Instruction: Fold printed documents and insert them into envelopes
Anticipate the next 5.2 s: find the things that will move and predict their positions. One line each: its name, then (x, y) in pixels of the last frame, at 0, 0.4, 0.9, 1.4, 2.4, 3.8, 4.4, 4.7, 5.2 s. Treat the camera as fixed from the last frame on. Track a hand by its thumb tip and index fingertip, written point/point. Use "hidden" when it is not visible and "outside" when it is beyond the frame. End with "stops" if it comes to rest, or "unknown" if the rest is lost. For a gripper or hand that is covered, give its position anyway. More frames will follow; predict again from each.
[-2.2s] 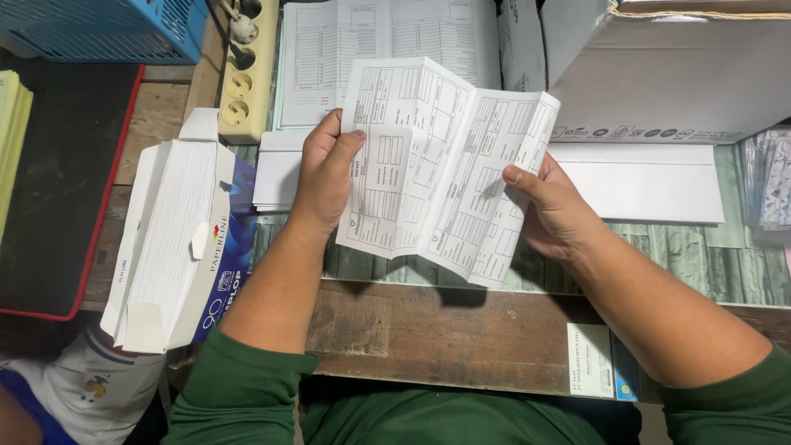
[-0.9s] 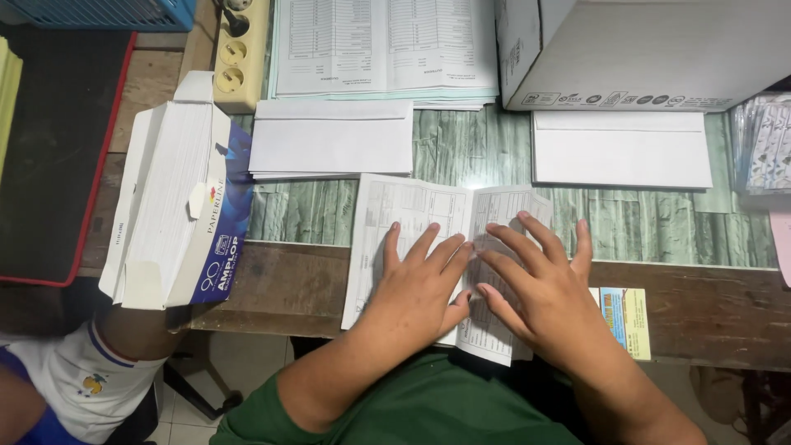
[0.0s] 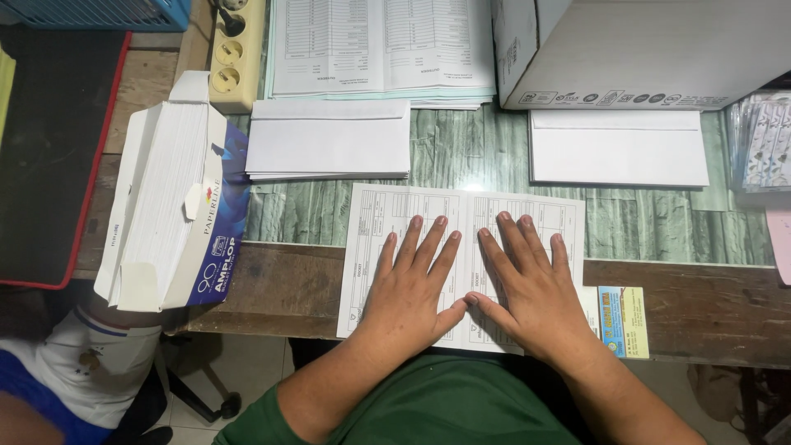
left hand: (468, 300)/(457, 234) (470, 301)/(449, 234) (451, 298)/(388, 219) (450, 273)/(435, 216) (472, 318)/(465, 217) (424, 303)/(382, 224) (443, 291)/(417, 204) (463, 306)/(438, 224) (426, 301)/(375, 213)
right hand: (471, 297)/(483, 232) (473, 297)/(488, 234) (491, 280)/(516, 222) (488, 283)/(488, 225) (484, 287)/(486, 217) (534, 279)/(564, 225) (494, 270)/(514, 207) (481, 280)/(498, 219) (525, 284)/(554, 213)

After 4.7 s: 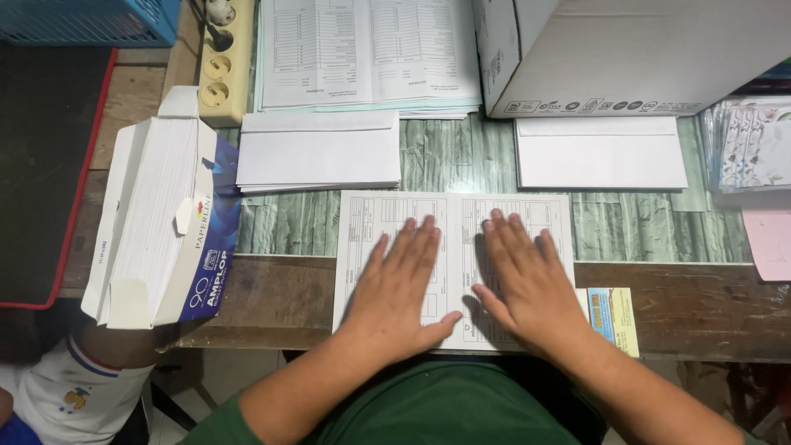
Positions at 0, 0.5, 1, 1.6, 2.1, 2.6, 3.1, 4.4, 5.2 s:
white printed form with tables: (454, 271) (453, 271) (454, 274) (453, 272) (450, 273) (452, 269) (453, 266) (403, 136) (367, 29)
left hand: (457, 314)/(430, 233) (421, 309)/(367, 224) (436, 305)/(392, 236) (439, 337)/(400, 251) (400, 360)/(414, 298) (445, 319)/(425, 246) (418, 312)/(360, 228) (228, 84)/(241, 67) (266, 95)/(271, 83)
right hand: (473, 287)/(488, 226) (517, 290)/(542, 219) (499, 291)/(526, 226) (504, 295)/(534, 221) (505, 372)/(492, 295) (470, 309)/(480, 242) (524, 301)/(559, 224) (583, 84)/(587, 50) (454, 81)/(431, 64)

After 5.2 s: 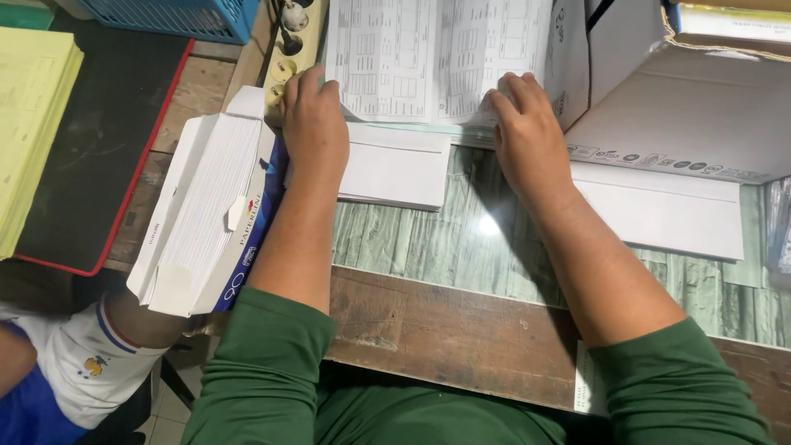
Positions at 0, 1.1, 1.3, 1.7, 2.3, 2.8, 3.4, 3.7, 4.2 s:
white envelope: (653, 210) (653, 210) (653, 210) (658, 206) (535, 221) (498, 159) (531, 154) (529, 157) (526, 158)
left hand: (326, 102)/(333, 92) (379, 128)/(382, 97) (385, 144)/(405, 122) (474, 211)/(487, 205) (504, 196)/(497, 177) (470, 193)/(429, 132) (456, 185)/(444, 116) (454, 174)/(468, 162) (478, 176)/(474, 183)
right hand: (514, 116)/(495, 96) (509, 168)/(497, 115) (579, 223)/(580, 190) (670, 267)/(649, 249) (563, 208)/(544, 199) (525, 190)/(536, 161) (539, 195)/(553, 174) (540, 195)/(554, 171) (536, 199)/(546, 173)

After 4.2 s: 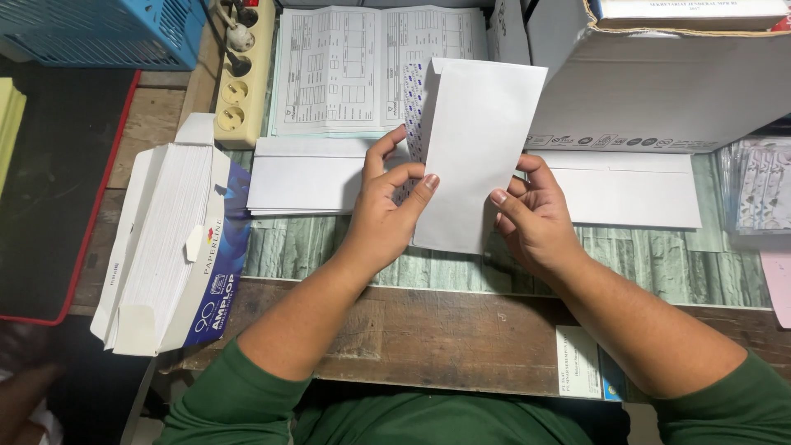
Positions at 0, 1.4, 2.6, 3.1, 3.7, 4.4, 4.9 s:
white envelope: (473, 155) (497, 123) (363, 163) (342, 175) (324, 176) stops
CV. Arafah Mina receipt sheet: hidden (441, 149) (502, 140) (489, 151) (465, 151) (464, 175) (479, 197)
left hand: (432, 177)/(431, 184) (432, 170)/(434, 170) (356, 215)/(380, 112) (339, 217)/(355, 185) (385, 217)/(392, 185) (442, 189)/(430, 189) (421, 219)/(437, 190)
right hand: (496, 192)/(503, 166) (500, 188)/(487, 181) (531, 182)/(515, 159) (522, 178)/(514, 167) (478, 198)/(480, 174) (484, 236)/(485, 212) (481, 244)/(466, 186)

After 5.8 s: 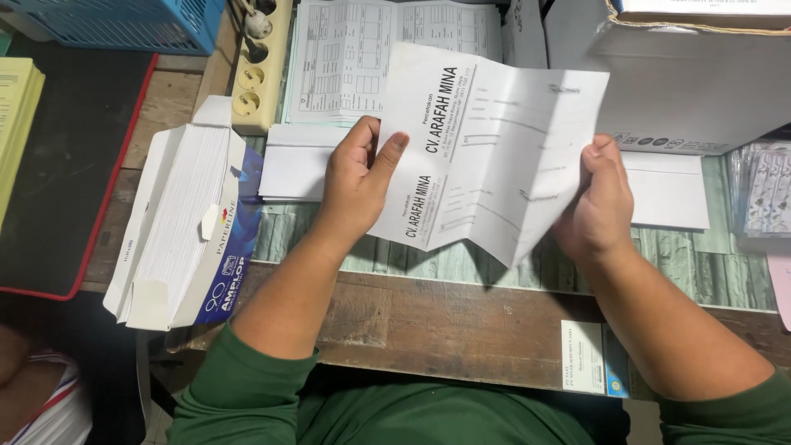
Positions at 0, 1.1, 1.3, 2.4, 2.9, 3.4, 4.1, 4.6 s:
CV. Arafah Mina receipt sheet: (484, 151) (475, 149) (470, 199) (464, 302) (468, 307) (467, 299) stops
left hand: (399, 136)/(389, 155) (352, 129)/(339, 140) (368, 218)/(331, 157) (462, 357)/(434, 266) (461, 356)/(447, 251) (454, 331)/(446, 245) (470, 328)/(468, 269) (448, 333)/(400, 256)
right hand: (595, 157)/(579, 153) (619, 141)/(625, 146) (592, 216)/(622, 178) (473, 339)/(487, 262) (497, 323)/(515, 239) (483, 319)/(499, 247) (464, 326)/(474, 267) (501, 353)/(543, 270)

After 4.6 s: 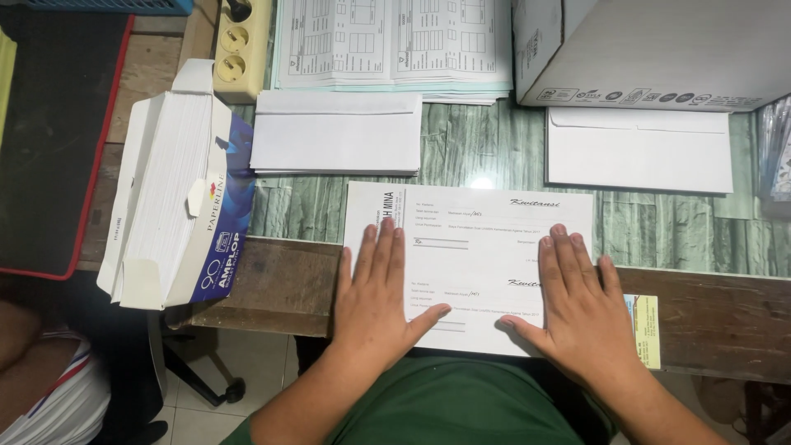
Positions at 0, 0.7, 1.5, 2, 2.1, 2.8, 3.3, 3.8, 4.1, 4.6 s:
CV. Arafah Mina receipt sheet: (468, 268) (473, 271) (472, 267) (471, 270) (472, 272) (427, 148) outside (393, 6) stops
left hand: (449, 305)/(398, 228) (458, 295)/(441, 206) (475, 349)/(474, 249) (421, 374)/(413, 261) (401, 360)/(434, 307) (267, 89)/(285, 64) (251, 18)/outside (292, 68)/(301, 55) (283, 68)/(298, 41) (338, 73)/(342, 52)
right hand: (503, 324)/(548, 239) (483, 286)/(491, 207) (489, 334)/(490, 253) (533, 369)/(535, 278) (543, 381)/(516, 318) (610, 93)/(617, 70) (521, 9)/(492, 1) (486, 60)/(466, 47) (486, 69)/(465, 56) (459, 72)/(437, 43)

